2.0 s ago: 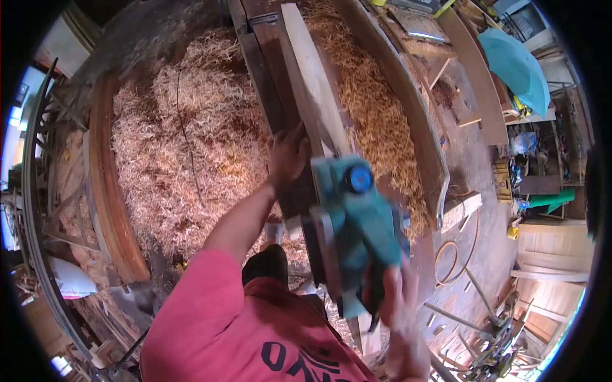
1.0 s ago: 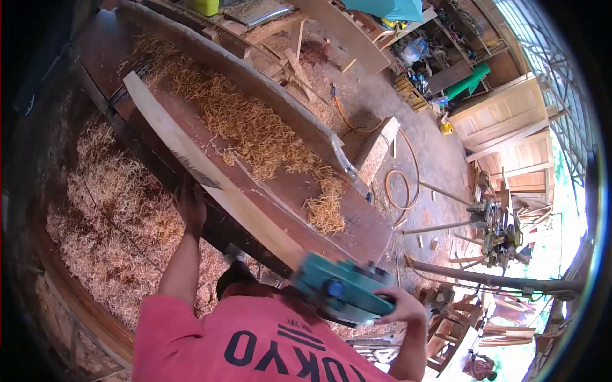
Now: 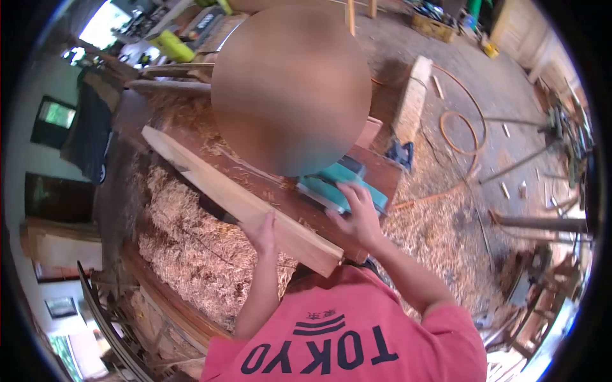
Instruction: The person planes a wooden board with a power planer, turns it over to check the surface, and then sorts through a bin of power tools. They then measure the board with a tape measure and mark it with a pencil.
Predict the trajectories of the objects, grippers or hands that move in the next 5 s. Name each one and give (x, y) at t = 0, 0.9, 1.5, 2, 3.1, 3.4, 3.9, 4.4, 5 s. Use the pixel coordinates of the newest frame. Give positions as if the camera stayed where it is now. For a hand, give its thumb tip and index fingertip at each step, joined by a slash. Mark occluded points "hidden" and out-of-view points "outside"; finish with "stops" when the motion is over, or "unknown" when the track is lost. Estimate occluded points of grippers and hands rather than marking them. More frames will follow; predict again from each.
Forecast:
teal power planer: (339, 188) (337, 182) (337, 182) (337, 182) (337, 182) (337, 182) (337, 182) (337, 182) (308, 155)
light wooden board: (239, 203) (299, 244) (318, 252) (318, 262) (408, 272) (387, 265) (359, 252) (271, 206) (258, 198)
left hand: (271, 212)/(241, 219) (220, 202)/(218, 199) (196, 164)/(194, 171) unknown
right hand: (330, 211)/(341, 184) (436, 299)/(428, 293) (433, 300)/(430, 310) (441, 292)/(427, 302) (509, 272)/(501, 282) (502, 275)/(499, 282) (488, 283)/(475, 288) (383, 252)/(393, 249) (315, 151)/(311, 126)

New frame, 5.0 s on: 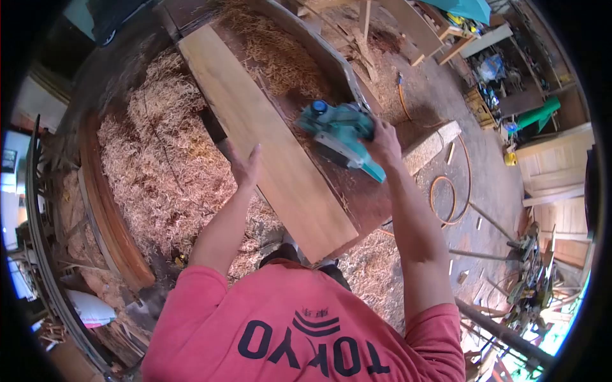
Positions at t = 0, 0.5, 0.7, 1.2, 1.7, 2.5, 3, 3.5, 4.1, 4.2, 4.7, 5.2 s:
teal power planer: (344, 137) (357, 142) (357, 142) (357, 142) (357, 142) (357, 142) (357, 142) hidden hidden hidden hidden hidden
light wooden board: (263, 143) (270, 153) (270, 151) (263, 161) (263, 161) (263, 161) hidden hidden hidden hidden hidden hidden
large grey disc sander: hidden hidden hidden hidden hidden (498, 116) (498, 116) (498, 116) (498, 116) (498, 115) (494, 118) (510, 118)
left hand: (258, 147)/(228, 141) (307, 230)/(281, 220) (309, 236)/(290, 228) (355, 267)/(341, 263) (452, 185)/(449, 187) (487, 158)/(483, 158) (500, 146)/(497, 148) (517, 118)/(516, 118) (508, 113)/(505, 114) (505, 115)/(502, 116) (502, 115)/(500, 115) (502, 111)/(501, 112)
right hand: (363, 140)/(375, 117) (379, 306)/(381, 307) (386, 321)/(386, 324) (436, 287)/(433, 287) (474, 259)/(471, 260) (496, 222)/(494, 224) (521, 179)/(519, 180) (528, 162)/(526, 165) (512, 130)/(511, 131) (508, 120)/(507, 121) (497, 107)/(496, 109) (522, 124)/(522, 124)

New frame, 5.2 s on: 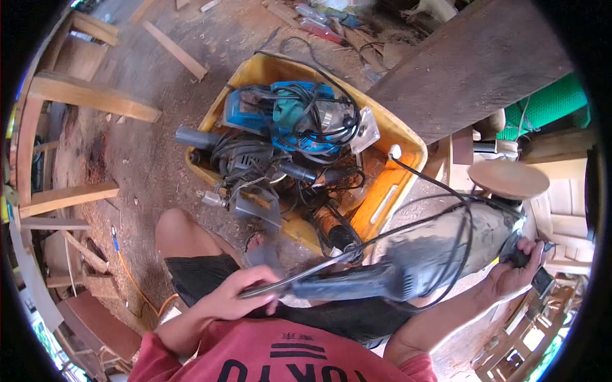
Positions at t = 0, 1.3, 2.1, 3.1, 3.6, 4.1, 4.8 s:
large grey disc sander: (430, 253) (432, 223) (430, 236) stops
dark grey power saw with wrapped cord: (244, 167) (249, 167) (304, 140) (491, 186) (459, 200) (445, 182) (437, 181)
blue power planer: (273, 113) (273, 113) (273, 113) (273, 113) (273, 113) (273, 113) (264, 148)
left hand: (273, 295)/(278, 290) (260, 214)/(263, 206) (236, 219)/(216, 133) (498, 210)/(477, 145) (500, 141)/(480, 143) (428, 149)/(421, 132) (287, 152)/(276, 139)
right hand: (539, 244)/(532, 252) (471, 231)/(470, 234) (469, 243)/(474, 245) (454, 234)/(472, 210) (474, 231)/(470, 215) (467, 198)/(457, 200) (391, 179)/(420, 157)

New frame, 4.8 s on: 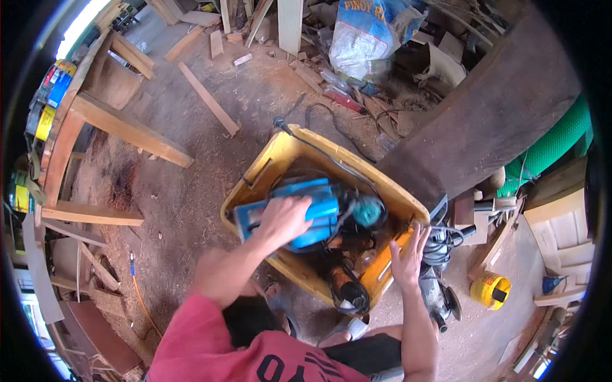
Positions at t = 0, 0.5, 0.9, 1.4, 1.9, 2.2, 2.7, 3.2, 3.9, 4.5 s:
blue power planer: (292, 215) (298, 260) (297, 221) (304, 177) stops
dark green angle grinder: hidden (243, 194) (243, 194) (243, 194) (263, 216) (267, 218) (225, 201) (252, 228) (263, 219) (263, 219)
left hand: (312, 222)/(303, 211) (303, 286)/(308, 264) (309, 228)/(306, 214) (298, 196)/(292, 186) (249, 228)/(250, 213) (250, 226)/(248, 216) (200, 203)/(201, 178) (231, 228)/(223, 211) (250, 293)/(251, 274) (248, 368)/(242, 348)
right hand: (396, 244)/(421, 224) (399, 241)/(413, 221) (400, 241)/(412, 221) (399, 238)/(412, 219) (399, 238)/(412, 221) (399, 238)/(413, 221) (400, 238)/(414, 220) (400, 238)/(415, 220) (399, 239)/(416, 221) outside/(411, 381)

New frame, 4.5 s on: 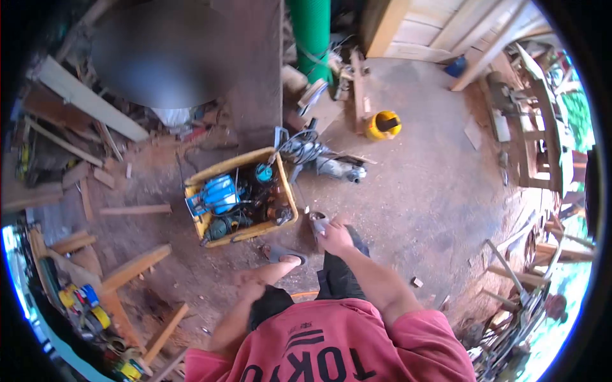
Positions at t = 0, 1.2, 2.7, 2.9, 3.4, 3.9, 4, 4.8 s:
left hand: (265, 282)/(259, 279) (310, 267)/(311, 260) (333, 291)/(326, 290) (339, 295)/(327, 298) (273, 309)/(271, 309) (253, 302)/(251, 301) (248, 304)/(247, 304) (236, 318)/(244, 317)
right hand: (319, 234)/(321, 226) (382, 326)/(380, 322) (425, 294)/(422, 291) (415, 296)/(412, 294) (400, 273)/(398, 270) (341, 254)/(343, 253) (324, 261)/(327, 259) (337, 271)/(341, 265)

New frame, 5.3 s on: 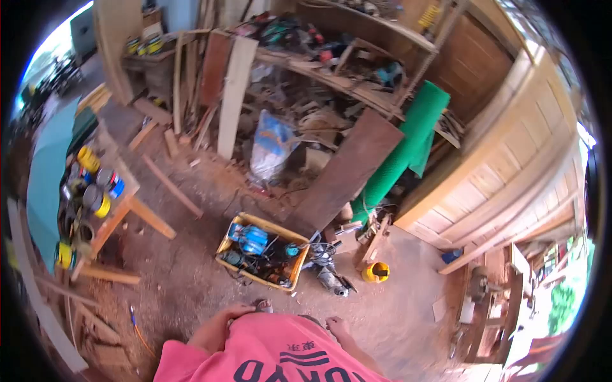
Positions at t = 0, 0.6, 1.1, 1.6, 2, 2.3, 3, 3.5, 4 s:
dark green plastic tool case: (84, 124) (84, 124) (84, 124) (84, 124) (84, 124) (84, 124) (84, 124) (77, 126) (73, 119)
left hand: (255, 309)/(251, 312) (224, 304)/(221, 304) (147, 272)/(149, 273) (142, 171)/(143, 178) (147, 114)/(149, 119) (136, 99)/(137, 104) (95, 111)/(93, 119) (81, 118)/(85, 128) (79, 117)/(81, 120)
right hand: (326, 319)/(327, 320) (316, 314)/(318, 315) (217, 257)/(222, 259) (214, 211)/(220, 216) (224, 147)/(226, 152) (204, 123)/(205, 125) (102, 93)/(102, 94) (84, 103)/(80, 104) (83, 85)/(77, 89)

